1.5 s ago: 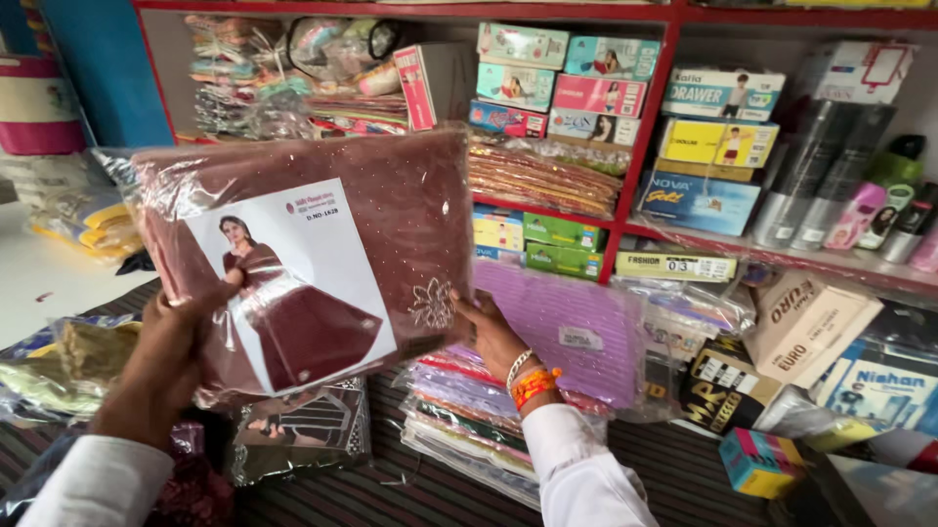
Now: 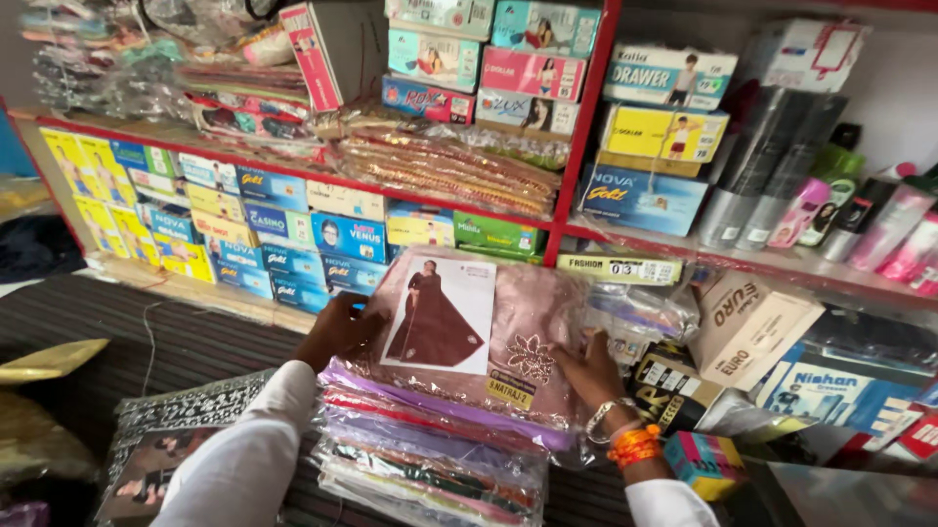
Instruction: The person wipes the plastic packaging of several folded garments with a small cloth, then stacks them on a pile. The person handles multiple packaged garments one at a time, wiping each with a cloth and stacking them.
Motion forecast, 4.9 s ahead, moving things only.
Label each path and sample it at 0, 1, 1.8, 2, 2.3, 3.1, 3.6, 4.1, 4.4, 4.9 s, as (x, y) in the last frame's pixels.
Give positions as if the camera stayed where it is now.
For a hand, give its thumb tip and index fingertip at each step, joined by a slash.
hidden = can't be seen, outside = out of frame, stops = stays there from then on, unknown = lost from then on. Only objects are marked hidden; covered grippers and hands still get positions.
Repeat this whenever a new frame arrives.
mauve saree in plastic packet: (469, 329) (467, 337) (449, 321) (436, 321) (455, 341) (455, 333) (462, 338) (461, 326) (460, 326) (473, 320)
left hand: (383, 321)/(369, 310) (538, 414)/(544, 353) (478, 334)/(483, 324) (467, 326)/(477, 312) (518, 418)/(535, 360) (510, 370)/(524, 352) (447, 339)/(427, 293) (379, 319)/(361, 333) (381, 313)/(364, 320) (419, 292)/(395, 264)
right hand: (548, 346)/(585, 336) (604, 381)/(595, 362) (539, 365)/(546, 341) (534, 375)/(533, 360) (522, 388)/(520, 357) (548, 347)/(567, 300) (531, 315)/(532, 307) (493, 325)/(504, 293) (490, 322)/(501, 293) (499, 310)/(516, 288)

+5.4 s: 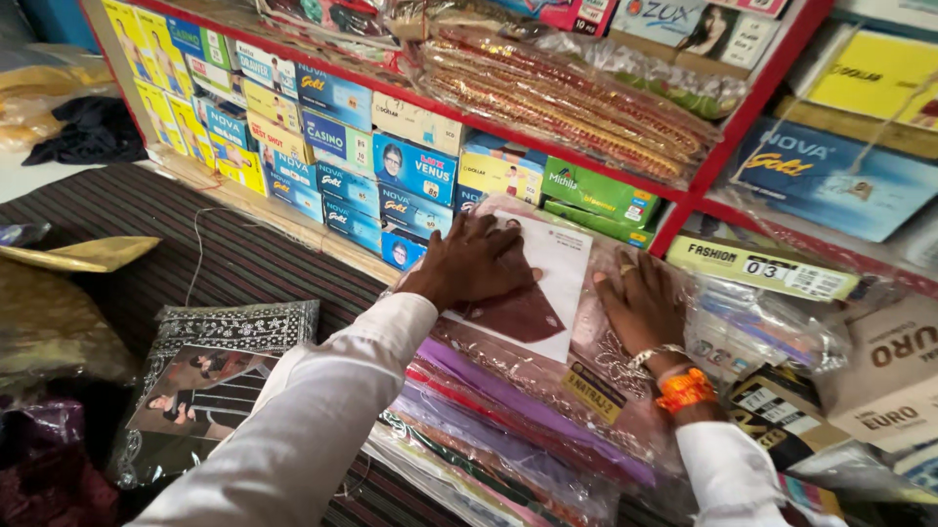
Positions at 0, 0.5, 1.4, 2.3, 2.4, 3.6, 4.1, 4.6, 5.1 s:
mauve saree in plastic packet: (557, 300) (557, 312) (577, 297) (583, 272) stops
dark green patterned garment in plastic packet: (213, 388) (213, 388) (213, 388) (213, 388) (213, 388) (240, 368) (263, 400) (219, 399) (229, 390)
pink patterned wiping cloth: (59, 495) (59, 495) (59, 495) (59, 495) (59, 495) (130, 411) (69, 425) (176, 416) (216, 399)
left hand: (538, 280)/(519, 229) (532, 285)/(512, 229) (388, 315)/(413, 320) (175, 384)/(169, 377) (124, 409)/(98, 395) (104, 426)/(101, 407) (31, 424)/(54, 400) (130, 423)/(129, 385) (183, 402)/(154, 373)
right hand: (600, 284)/(622, 254) (593, 286)/(619, 253) (587, 358)/(627, 311) (488, 387)/(485, 368) (417, 415)/(415, 393) (267, 400)/(279, 401) (317, 438)/(329, 450) (294, 387)/(316, 369) (293, 409)/(324, 386)

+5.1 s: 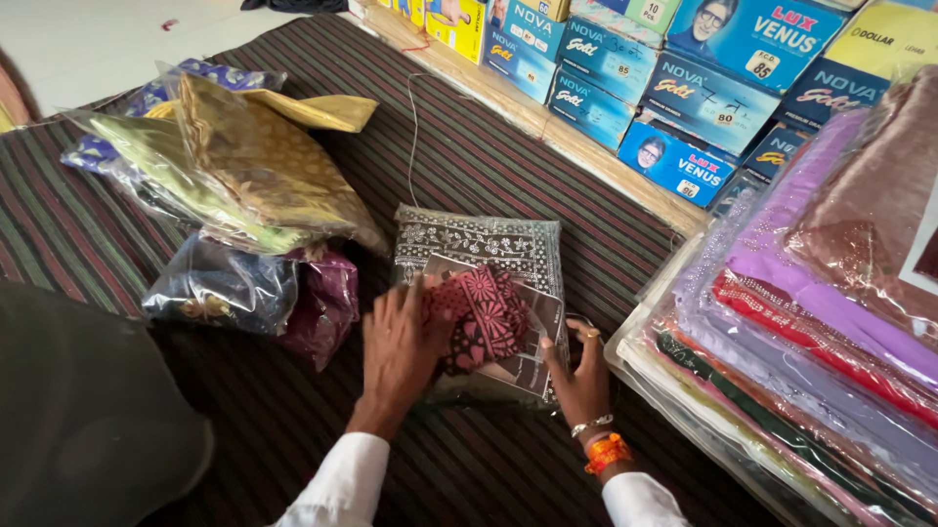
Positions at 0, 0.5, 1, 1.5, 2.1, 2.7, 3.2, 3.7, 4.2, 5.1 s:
pink patterned wiping cloth: (472, 316) (476, 304) (476, 306) (478, 315) (501, 251) (447, 324) (416, 238) (424, 360) (434, 338) (506, 242)
left hand: (449, 316)/(417, 274) (450, 305)/(430, 286) (515, 316)/(493, 262) (504, 331)/(487, 284) (521, 242)/(511, 220) (470, 320)/(445, 285) (429, 228)/(410, 199) (433, 351)/(391, 329) (455, 331)/(427, 301) (535, 234)/(516, 205)
right hand: (544, 343)/(570, 322) (548, 344)/(568, 325) (543, 346)/(551, 307) (535, 351)/(548, 313) (538, 342)/(547, 305) (537, 346)/(543, 308) (538, 340)/(543, 303) (537, 342)/(542, 305) (538, 341)/(545, 305) (538, 337)/(549, 302)

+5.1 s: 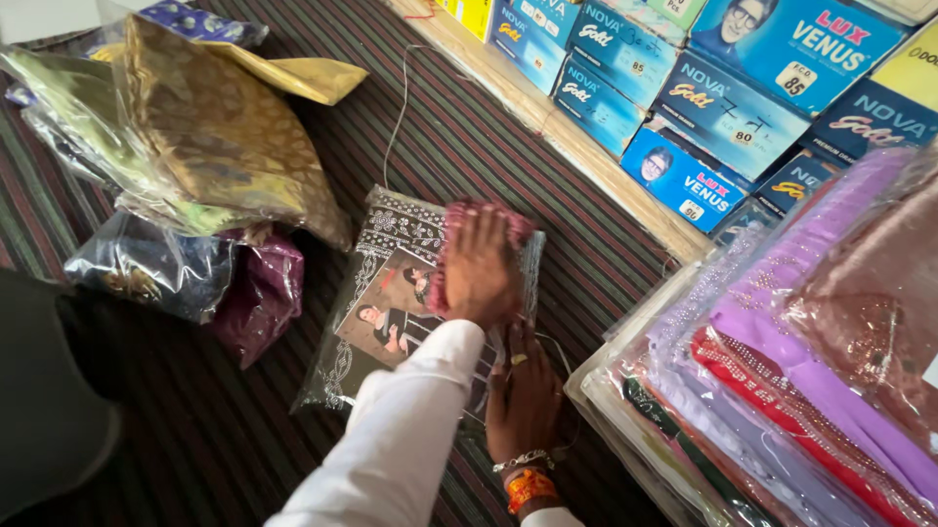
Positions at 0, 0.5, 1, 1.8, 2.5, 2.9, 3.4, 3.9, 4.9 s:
dark green patterned garment in plastic packet: (425, 307) (418, 317) (425, 319) (411, 315) (405, 309) (398, 287) (442, 325) (429, 353) (426, 350)
pink patterned wiping cloth: (476, 252) (465, 372) (503, 296) (343, 349) (297, 304) (209, 304) (190, 305) (385, 329) (360, 264)
left hand: (511, 245)/(495, 211) (505, 402)/(504, 344) (546, 319)/(554, 288) (353, 356)/(348, 306) (234, 282)/(293, 263) (118, 283)/(197, 240) (96, 291)/(177, 249) (400, 357)/(390, 301) (391, 266)/(374, 232)
right hand: (496, 365)/(516, 325) (528, 378)/(554, 339) (551, 376)/(574, 344) (503, 373)/(538, 344) (353, 424)/(381, 368) (427, 344)/(423, 310) (562, 354)/(526, 345) (498, 358)/(557, 346) (497, 349)/(526, 322)

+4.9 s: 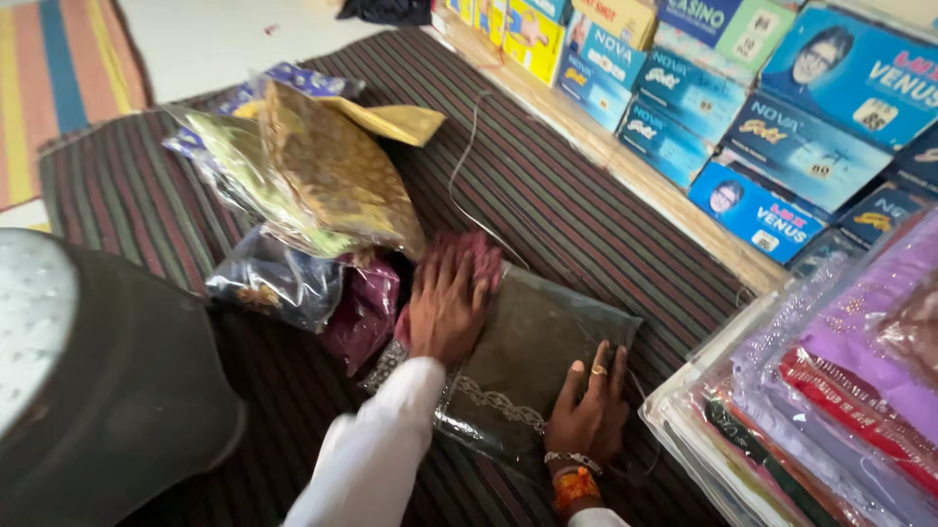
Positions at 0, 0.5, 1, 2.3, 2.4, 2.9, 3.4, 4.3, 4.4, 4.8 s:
dark green patterned garment in plastic packet: (513, 359) (496, 353) (514, 354) (487, 349) (487, 352) (505, 351) (500, 356) (508, 361) (513, 366) (560, 406)
pink patterned wiping cloth: (454, 278) (507, 287) (446, 289) (537, 411) (522, 379) (598, 331) (555, 469) (429, 365) (429, 378) (566, 348)
left hand: (483, 281)/(466, 250) (551, 290)/(534, 257) (471, 297)/(451, 257) (572, 439)/(556, 389) (556, 404)/(534, 353) (642, 330)/(638, 308) outside/(614, 490) (418, 368)/(429, 344) (410, 376)/(418, 346) (596, 396)/(554, 296)
right hand: (580, 362)/(607, 338) (579, 359)/(607, 336) (581, 360)/(607, 337) (603, 382)/(616, 347) (604, 388)/(625, 355) (613, 394)/(652, 364) (616, 387)/(661, 358) (595, 343)/(607, 359) (597, 341)/(589, 344) (642, 433)/(648, 399)

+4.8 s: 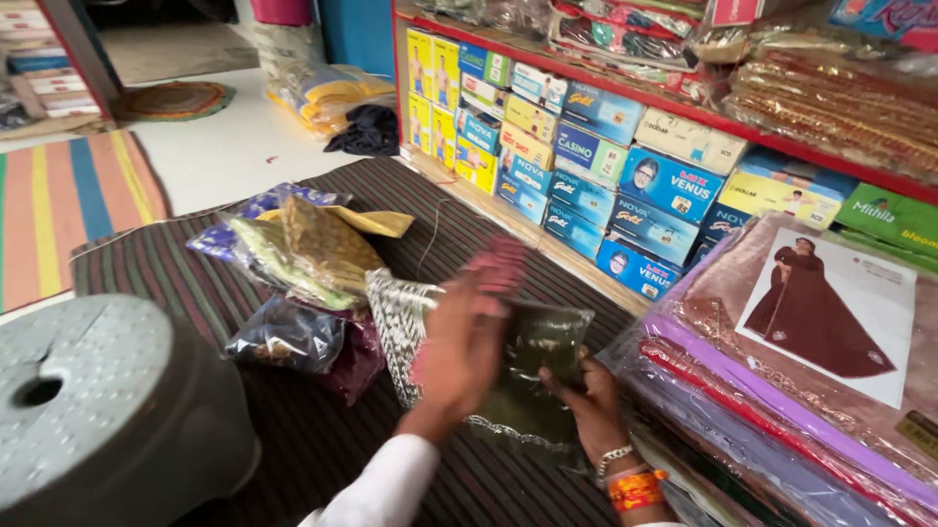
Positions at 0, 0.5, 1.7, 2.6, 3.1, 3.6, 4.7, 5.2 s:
dark green patterned garment in plastic packet: (498, 369) (501, 391) (501, 362) (504, 361) (503, 353) (482, 365) (568, 336) (499, 416)
pink patterned wiping cloth: (481, 293) (508, 331) (376, 326) (432, 315) (377, 323) (392, 343) (402, 388) (347, 366)
left hand: (495, 312)/(474, 271) (517, 344)/(505, 335) (369, 318)/(395, 315) (495, 310)/(483, 289) (404, 269)/(397, 264) (488, 302)/(463, 320) (375, 347)/(412, 348) (325, 351)/(333, 350)
right hand: (548, 379)/(551, 361) (550, 410)/(556, 388) (558, 383)/(576, 347) (519, 329)/(539, 304) (581, 330)/(605, 310) (514, 362)/(536, 308) (670, 350)/(689, 327) (527, 487)/(481, 455)

